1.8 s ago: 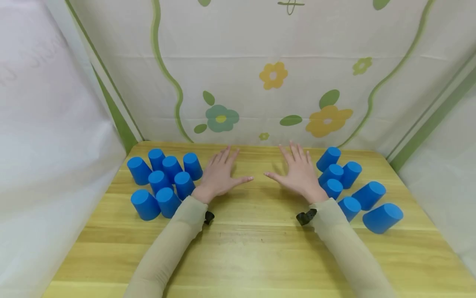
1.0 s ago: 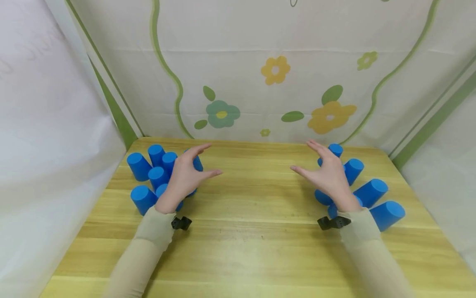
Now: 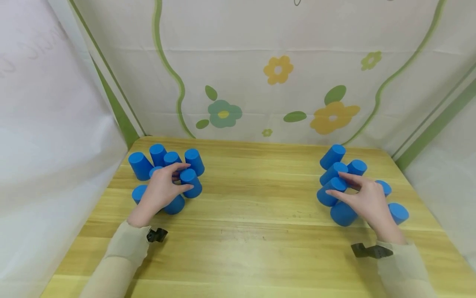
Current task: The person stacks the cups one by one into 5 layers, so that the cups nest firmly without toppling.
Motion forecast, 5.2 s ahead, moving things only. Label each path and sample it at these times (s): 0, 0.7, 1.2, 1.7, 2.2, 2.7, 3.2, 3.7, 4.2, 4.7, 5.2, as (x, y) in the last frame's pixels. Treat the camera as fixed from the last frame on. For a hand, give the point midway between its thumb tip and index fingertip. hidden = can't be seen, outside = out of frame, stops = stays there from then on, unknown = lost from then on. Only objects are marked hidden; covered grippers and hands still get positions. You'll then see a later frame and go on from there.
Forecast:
blue plastic cup: (191, 183) (215, 170) (234, 164) (235, 159) stops
blue plastic cup: (331, 191) (332, 191) (332, 192) (332, 192) (322, 185) (283, 171) (258, 162) (252, 160) stops
left hand: (189, 175) (212, 165) (233, 157) (234, 152) (234, 153) (234, 153) (233, 153) (233, 153) (233, 153) (221, 147) (197, 146)
right hand: (337, 182) (338, 184) (338, 184) (338, 184) (329, 177) (286, 164) (258, 153) (252, 152) (253, 153) (272, 151) (298, 153)

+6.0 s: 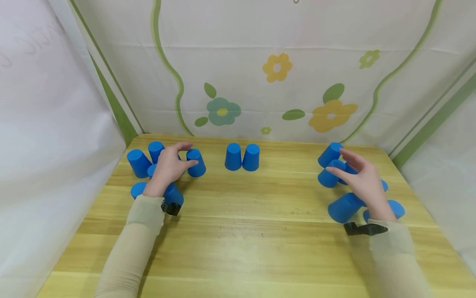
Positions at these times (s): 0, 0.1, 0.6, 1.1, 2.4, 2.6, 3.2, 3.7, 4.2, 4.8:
blue plastic cup: (196, 163) (198, 165) (204, 168) (208, 169) (266, 161) (271, 149) (268, 150) (268, 158) stops
blue plastic cup: (331, 174) (331, 174) (332, 174) (331, 174) (327, 173) (327, 173) (327, 173) (322, 164) (306, 160) (290, 160)
left hand: (193, 152) (195, 154) (201, 157) (206, 162) (263, 155) (269, 144) (270, 144) (271, 151) (272, 153) (269, 146)
right hand: (339, 158) (341, 159) (341, 164) (340, 166) (337, 165) (336, 166) (337, 166) (332, 159) (313, 153) (296, 152)

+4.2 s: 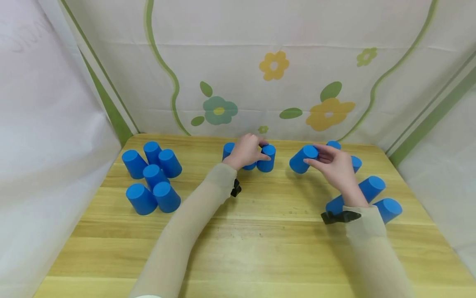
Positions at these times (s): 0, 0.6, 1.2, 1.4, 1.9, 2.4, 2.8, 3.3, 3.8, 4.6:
blue plastic cup: (303, 160) (287, 160) stops
blue plastic cup: (167, 197) (167, 197) (167, 197) (167, 197) (167, 197) (167, 197) (168, 200) (176, 197) (190, 187) (191, 185)
blue plastic cup: (336, 205) (336, 205) (336, 205) (336, 205) (336, 205) (336, 205) (336, 205) (342, 210) (342, 207) (326, 186)
left hand: (270, 152) (267, 146) (237, 146) (226, 147) (194, 156) (176, 176) (172, 191) (178, 188) (190, 177) (189, 178)
right hand: (311, 152) (293, 152) (288, 153) (288, 153) (296, 157) (319, 168) (338, 183) (345, 193) (348, 199) (333, 180)

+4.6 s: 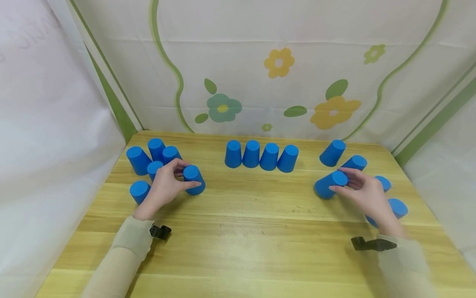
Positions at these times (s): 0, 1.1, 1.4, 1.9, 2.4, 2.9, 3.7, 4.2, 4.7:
blue plastic cup: (194, 180) (194, 180) (193, 180) (204, 173) (223, 151) (240, 136) (247, 134) stops
blue plastic cup: (330, 185) (306, 162) stops
blue plastic cup: (382, 184) (382, 184) (382, 184) (382, 184) (382, 184) (382, 184) (382, 184) (373, 190) (374, 190)
right hand: (338, 179) (313, 154) (312, 153) (317, 156) (329, 160) (354, 162) (381, 172) (381, 179) (381, 184)

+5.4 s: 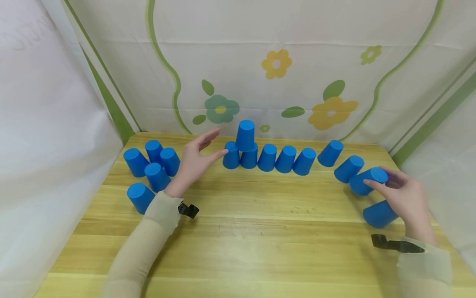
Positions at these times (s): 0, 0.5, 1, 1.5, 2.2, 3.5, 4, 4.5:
blue plastic cup: (368, 181) (355, 169) (335, 155) (314, 146) (304, 142) stops
blue plastic cup: (141, 198) (141, 198) (141, 198) (141, 198) (144, 198) (200, 194) (224, 180) (242, 167)
left hand: (222, 140) (207, 155) (184, 166) (148, 173) (138, 195) (198, 191) (225, 177) (243, 164)
right hand: (378, 175) (361, 164) (342, 151) (321, 140) (310, 133) (309, 134) (311, 137) (317, 144)

